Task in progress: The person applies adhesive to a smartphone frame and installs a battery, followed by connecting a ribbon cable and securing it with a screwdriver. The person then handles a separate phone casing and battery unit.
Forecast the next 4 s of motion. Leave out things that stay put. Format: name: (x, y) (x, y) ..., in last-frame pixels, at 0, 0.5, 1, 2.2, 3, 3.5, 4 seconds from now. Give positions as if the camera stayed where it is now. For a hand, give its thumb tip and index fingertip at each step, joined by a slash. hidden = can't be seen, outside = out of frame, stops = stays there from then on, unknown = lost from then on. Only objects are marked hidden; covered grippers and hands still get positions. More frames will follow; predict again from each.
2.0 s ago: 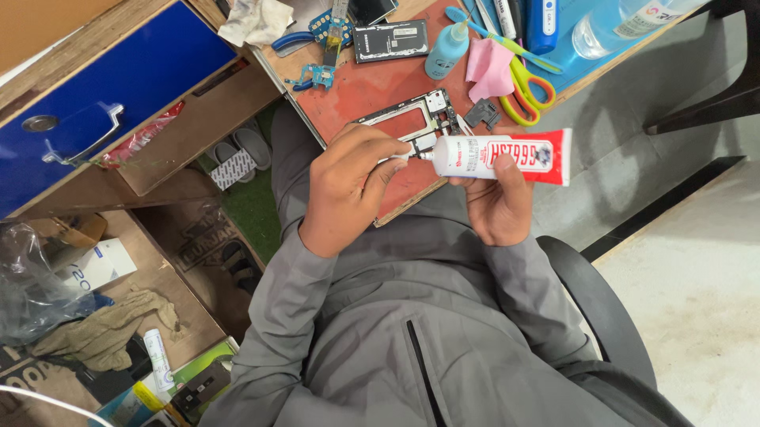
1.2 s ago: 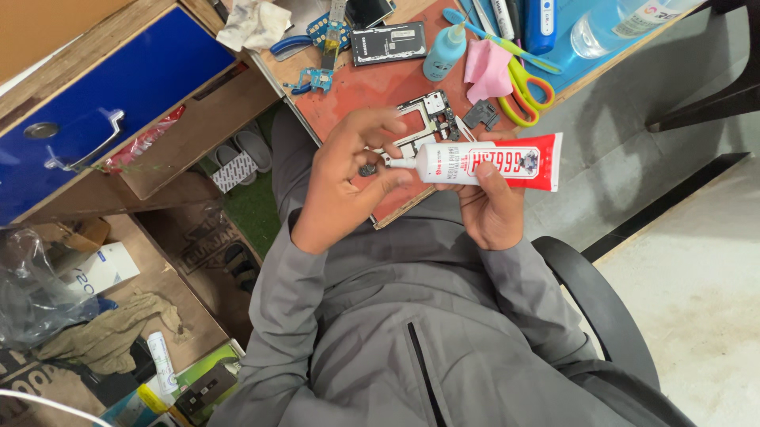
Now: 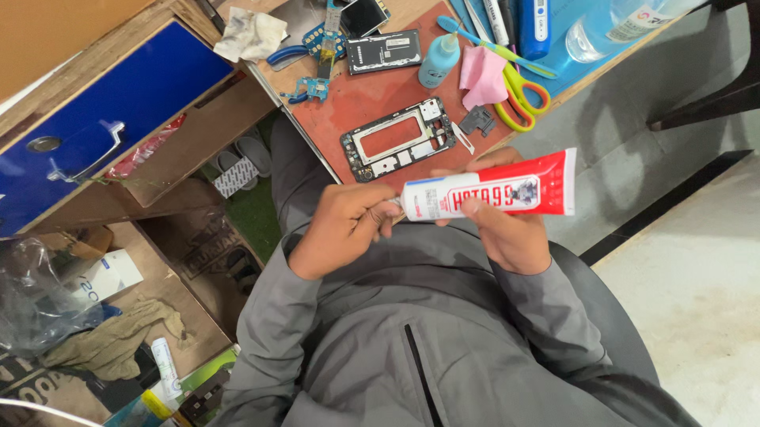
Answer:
red and white adhesive tube: (487, 191) (380, 74) hidden hidden hidden hidden hidden
light blue needle-tip bottle: (438, 62) (438, 57) (437, 53) (434, 189) (451, 180) (439, 169) (435, 171)
left hand: (392, 210)/(397, 210) (272, 105)/(291, 107) outside (373, 187)/(352, 133) stops
right hand: (470, 200)/(473, 165) (456, 193)/(445, 165) (416, 75)/(449, 20) (435, 205)/(434, 164) (450, 193)/(456, 153) (436, 184)/(447, 146) (432, 187)/(442, 150)

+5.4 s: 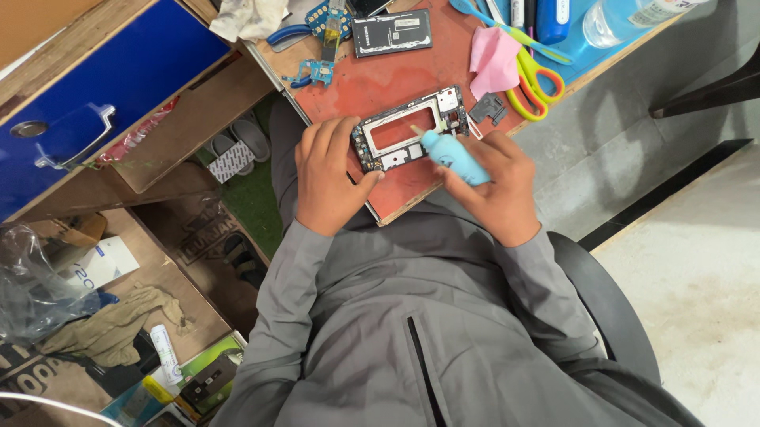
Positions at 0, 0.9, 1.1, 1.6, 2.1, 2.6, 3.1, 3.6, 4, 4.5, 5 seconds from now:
light blue needle-tip bottle: (455, 158) (473, 155) (467, 158) (465, 159) (464, 158) (449, 165) (451, 166) (446, 194) (449, 192) (516, 152) (520, 51)
left hand: (378, 176)/(356, 121) (378, 176)/(354, 119) (378, 176)/(354, 120) (378, 176)/(354, 119) (378, 175)/(353, 119) (377, 175)/(354, 120) (378, 176)/(353, 120) (377, 175)/(353, 122) (376, 174)/(353, 122) (382, 162)/(358, 96) (361, 67)/(359, 19)
right hand: (441, 172)/(458, 139) (460, 167)/(474, 138) (454, 171)/(468, 144) (451, 170)/(467, 142) (450, 167)/(468, 142) (438, 173)/(454, 151) (440, 177)/(458, 151) (436, 204)/(448, 174) (440, 202)/(451, 172) (496, 157)/(521, 131) (498, 71)/(523, 45)

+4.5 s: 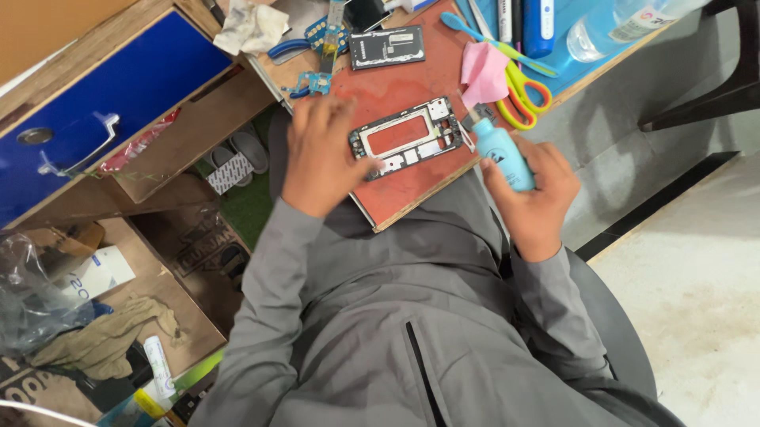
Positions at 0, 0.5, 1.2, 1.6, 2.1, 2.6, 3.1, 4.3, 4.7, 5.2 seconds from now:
light blue needle-tip bottle: (503, 155) (501, 63) (479, 79) (482, 80) (478, 74) stops
black phone battery: (387, 47) (381, 45) (383, 48) (387, 55) (385, 75) (383, 95) (404, 84) (397, 125) (403, 130) (398, 120)
left hand: (376, 169)/(352, 106) (356, 79)/(353, 33) (352, 76)/(349, 12) (360, 79)/(360, 45) (364, 100)/(363, 69) (377, 125)/(368, 93) (415, 135)/(416, 45) (372, 154)/(368, 129) (375, 154)/(376, 133) (354, 173)/(326, 110)
right hand: (486, 162)/(510, 137) (487, 81)/(510, 56) (468, 96)/(499, 43) (468, 94)/(502, 40) (415, 118)/(415, 38) (397, 122)/(386, 69) (395, 125)/(398, 61) (441, 143)/(450, 92) (419, 155)/(401, 110) (427, 141)/(411, 101)

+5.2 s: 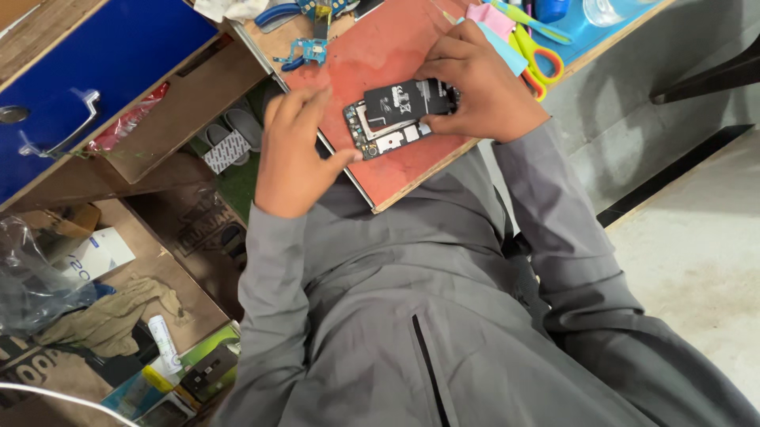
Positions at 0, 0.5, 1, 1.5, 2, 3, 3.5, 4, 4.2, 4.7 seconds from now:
light blue needle-tip bottle: (505, 51) (505, 51) (505, 51) (505, 51) (505, 51) (505, 51) (505, 51) (505, 51) (462, 73) (493, 24)
smartphone frame: (398, 121) (398, 121) (398, 121) (395, 122) (394, 122) (400, 115) (400, 115) (400, 115) (400, 115) (414, 116)
black phone battery: (404, 102) (387, 116) (387, 116) (386, 116) (384, 116) (410, 108) (410, 108) (410, 108) (410, 108) (426, 110)
left hand: (355, 159)/(327, 89) (353, 177)/(332, 121) (357, 173)/(332, 123) (361, 168)/(342, 121) (361, 170)/(340, 115) (433, 143)/(373, 27) (398, 84)/(355, 21) (403, 74)/(372, 22) (416, 92)/(412, 53) (425, 126)/(410, 88)
right hand: (433, 125)/(418, 82) (429, 132)/(408, 93) (428, 129)/(407, 90) (425, 134)/(402, 94) (427, 139)/(402, 90) (640, 28)/(597, 67) (400, 63)/(410, 4) (444, 49)/(422, 20) (477, 64)/(493, 41) (473, 53)/(496, 17)

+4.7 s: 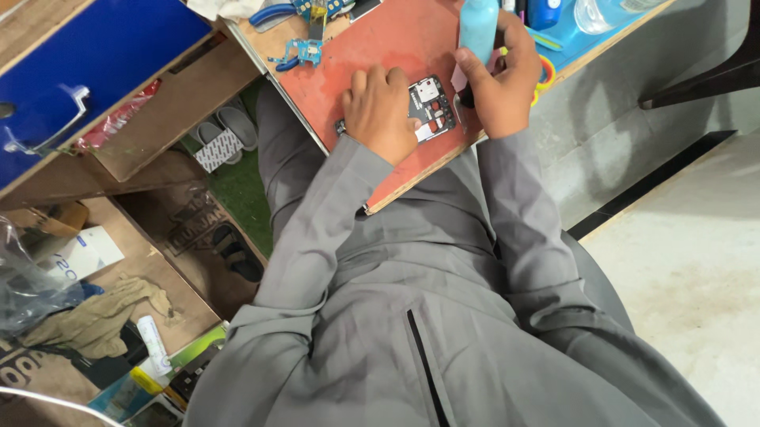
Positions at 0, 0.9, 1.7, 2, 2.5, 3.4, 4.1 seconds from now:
light blue needle-tip bottle: (477, 26) (442, 19) stops
smartphone frame: (401, 116) (389, 117) (401, 126) (403, 125) (401, 127) (400, 133) (405, 139)
black phone battery: (413, 110) (381, 117) (394, 148) (394, 148) (389, 150) hidden (394, 162)
left hand: (415, 126)/(399, 89) (393, 127)/(388, 106) (387, 133)/(380, 126) (385, 130)/(382, 125) (380, 128)/(382, 104) (388, 132)/(374, 137) (378, 141)/(385, 131)
right hand: (461, 54)/(483, 19) (464, 61)/(504, 27) (394, 135)/(415, 132) (398, 133)/(419, 132) (402, 129)/(409, 107) (403, 146)/(419, 141) (409, 141)/(414, 119)

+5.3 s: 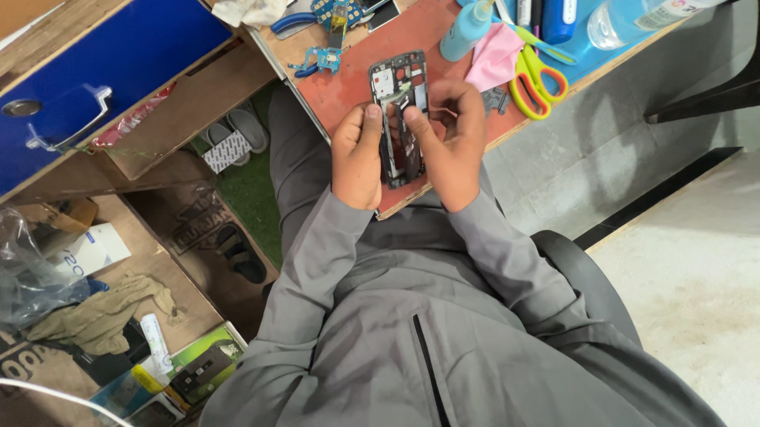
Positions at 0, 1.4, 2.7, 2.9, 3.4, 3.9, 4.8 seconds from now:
black phone battery: (400, 136) (441, 143) (454, 153) (454, 153) (451, 160) (435, 171) (448, 164)
left hand: (373, 111)/(393, 110) (377, 111)/(390, 117) (435, 164)/(426, 148) (435, 162)/(424, 146) (423, 163)/(423, 156) (417, 151)/(412, 154) (433, 169)/(429, 162)
right hand: (408, 110)/(432, 91) (452, 150)/(446, 133) (456, 161)/(449, 150) (456, 160)/(449, 148) (455, 164)/(449, 152) (447, 168)/(436, 157) (453, 165)/(448, 156)

